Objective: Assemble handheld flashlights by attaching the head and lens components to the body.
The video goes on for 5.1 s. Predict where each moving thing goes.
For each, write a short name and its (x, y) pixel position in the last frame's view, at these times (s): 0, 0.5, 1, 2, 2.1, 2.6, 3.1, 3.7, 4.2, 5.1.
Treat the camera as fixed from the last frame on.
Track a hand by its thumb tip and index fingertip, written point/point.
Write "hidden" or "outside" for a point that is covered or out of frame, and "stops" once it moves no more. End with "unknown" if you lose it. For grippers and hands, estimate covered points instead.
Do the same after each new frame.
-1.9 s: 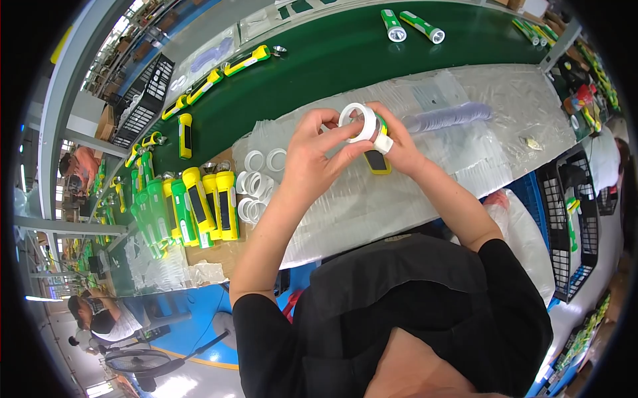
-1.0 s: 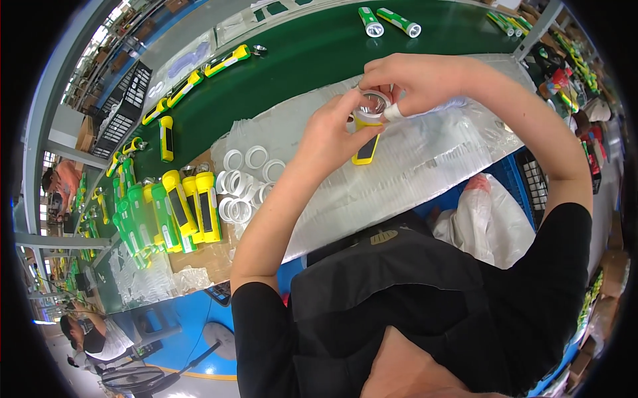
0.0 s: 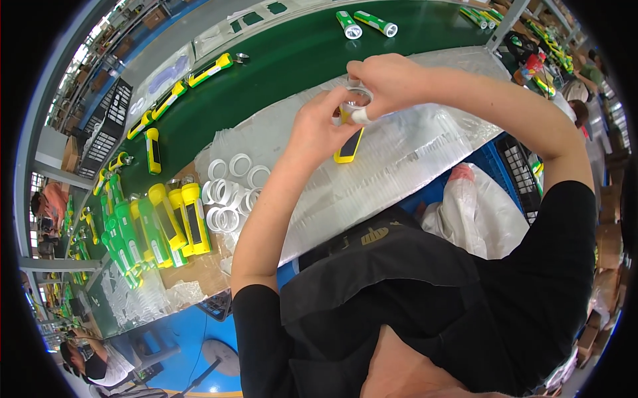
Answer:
green and yellow flashlight: (350, 137) (343, 134) (348, 139) (296, 40) (314, 23) (337, 23) stops
green and yellow flashlight: (210, 70) (210, 70) (210, 70) (210, 70) (210, 70) (264, 68) (352, 186) (379, 177) (401, 157) (343, 194)
white plastic ring: (356, 99) (345, 99) (353, 101) hidden hidden (347, 28) stops
left hand: (362, 122)/(354, 101) (356, 117)/(346, 98) (364, 121)/(355, 99) (279, 65)/(263, 43) (243, 66)/(232, 44) (273, 81)/(260, 64) (326, 136)/(334, 126) (349, 141)/(361, 123) (354, 125)/(348, 105) (326, 180)/(339, 158)
right hand: (365, 111)/(361, 84) (360, 110)/(369, 79) (354, 117)/(355, 91) (321, 35)/(326, 31) (328, 28)/(338, 23) (280, 68)/(288, 65) (335, 180)/(319, 160) (363, 150)/(347, 141) (388, 138)/(372, 132) (331, 184)/(322, 173)

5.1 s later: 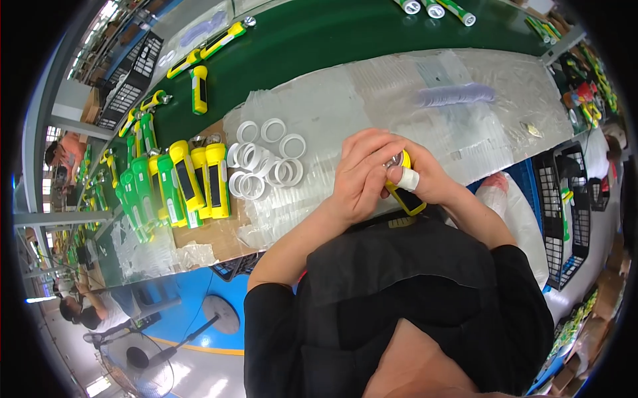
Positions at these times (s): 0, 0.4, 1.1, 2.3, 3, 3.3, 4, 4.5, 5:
green and yellow flashlight: (404, 187) (381, 147) (381, 126) (398, 133) (391, 134) (383, 123) outside outside outside
green and yellow flashlight: (223, 40) (223, 40) (223, 40) (223, 40) (223, 40) (223, 40) (223, 40) (291, 18) (383, 165)
white plastic ring: (292, 146) (307, 132) (355, 90) (411, 98) (402, 94) (405, 92) (407, 25) (407, 4) (407, 4)
clear plastic lens: (393, 159) (380, 116) hidden (410, 96) (402, 91) (405, 89) hidden hidden hidden
left hand: (381, 164)/(398, 143) (326, 139)/(322, 110) (362, 117)/(355, 96) (410, 120)/(406, 96) (411, 115)/(402, 92) (406, 118)/(395, 74) (278, 29)/(260, 12) (297, 36)/(284, 17) (369, 110)/(374, 82)
right hand: (385, 169)/(375, 153) (380, 124)/(365, 103) (358, 113)/(354, 89) (431, 100)/(416, 86) (400, 99)/(407, 72) (403, 100)/(415, 78) outside (329, 29)/(334, 27) (375, 158)/(360, 133)

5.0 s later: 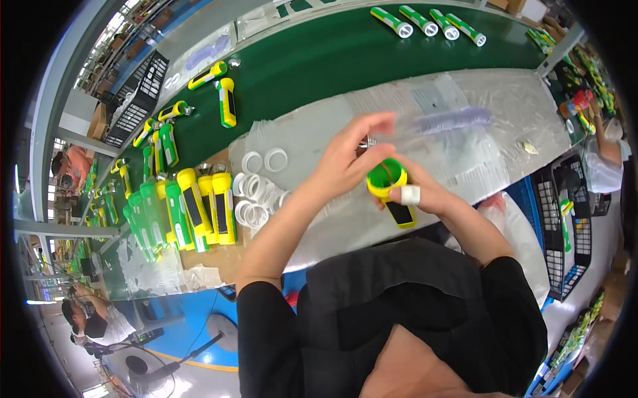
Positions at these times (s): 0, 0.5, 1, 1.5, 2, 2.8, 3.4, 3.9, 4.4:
green and yellow flashlight: (395, 196) (410, 226) (458, 200) (439, 203) (368, 223) (359, 167) (371, 177) (377, 180) (359, 178)
white plastic ring: (276, 160) (276, 160) (276, 160) (276, 160) (276, 160) (343, 125) (355, 133) (390, 129) (373, 124)
clear plastic lens: hidden hidden hidden (415, 170) (361, 181) hidden hidden (390, 128) (372, 125)
left hand: (379, 141)/(383, 114) (403, 190)/(426, 168) (417, 138)/(409, 111) (403, 173)/(416, 147) (352, 185)/(366, 165) (347, 147)/(340, 130) (364, 163)/(364, 134) (396, 157)/(388, 131) (380, 148)/(372, 124)
right hand: (386, 188)/(370, 162) (389, 202)/(376, 173) (448, 166)/(431, 153) (421, 174)/(404, 159) (353, 184)/(343, 176) (348, 145)/(340, 120) (370, 151)/(362, 108) (411, 140)/(397, 120) (381, 136)/(392, 109)

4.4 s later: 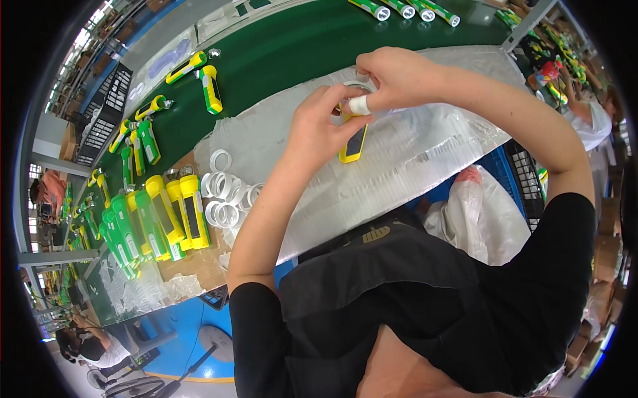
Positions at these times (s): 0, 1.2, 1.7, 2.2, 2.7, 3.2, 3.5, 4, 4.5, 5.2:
green and yellow flashlight: (370, 7) (342, 10) (350, 11) stops
green and yellow flashlight: (354, 137) (342, 10) (350, 11) stops
green and yellow flashlight: (210, 90) (217, 90) (328, 119) (351, 201) (392, 183) (381, 180) (341, 205) (317, 151) (342, 141) (321, 136)
white plastic ring: (356, 97) hidden (362, 18) stops
white plastic ring: (220, 161) (220, 161) (220, 161) (220, 161) (220, 161) (220, 161) (220, 161) (232, 144) (248, 120) (280, 115)
clear plastic lens: hidden hidden hidden hidden hidden (365, 144) (332, 173) (314, 117) (320, 118) (309, 115)
left hand: (366, 118)/(357, 95) (230, 90)/(214, 75) (309, 127)/(301, 101) (325, 155)/(341, 149) (372, 119)/(361, 97) (357, 153)/(359, 123) (319, 178)/(332, 157) (235, 143)/(217, 120) (242, 126)/(239, 118) (292, 139)/(282, 127)
right hand: (366, 106)/(373, 82) (349, 18)/(358, 9) (329, 92)/(313, 99) (331, 173)/(319, 159) (388, 149)/(370, 138) (369, 154)/(355, 141) (325, 179)/(314, 167) (302, 134)/(296, 118) (309, 131)/(310, 111) (299, 129)/(301, 104)

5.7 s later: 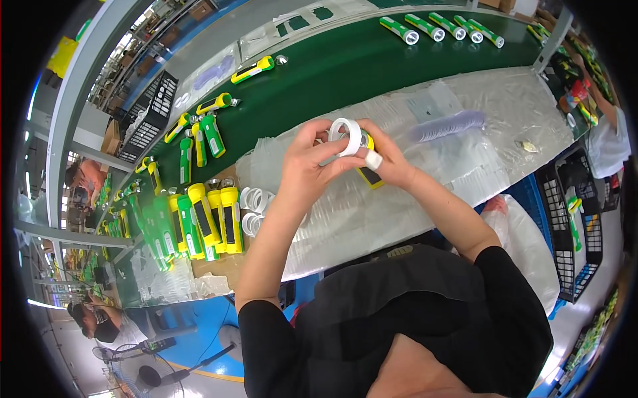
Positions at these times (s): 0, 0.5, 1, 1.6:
green and yellow flashlight: (368, 164) (379, 168) stops
white plastic ring: (345, 137) (385, 131) (396, 133) (388, 131)
left hand: (358, 164)/(352, 142) (389, 162)/(385, 134) (397, 159)/(394, 135) (396, 151)/(392, 131)
right hand: (351, 152)/(347, 126) (395, 149)/(388, 122) (415, 140)/(399, 127) (394, 146)/(396, 113)

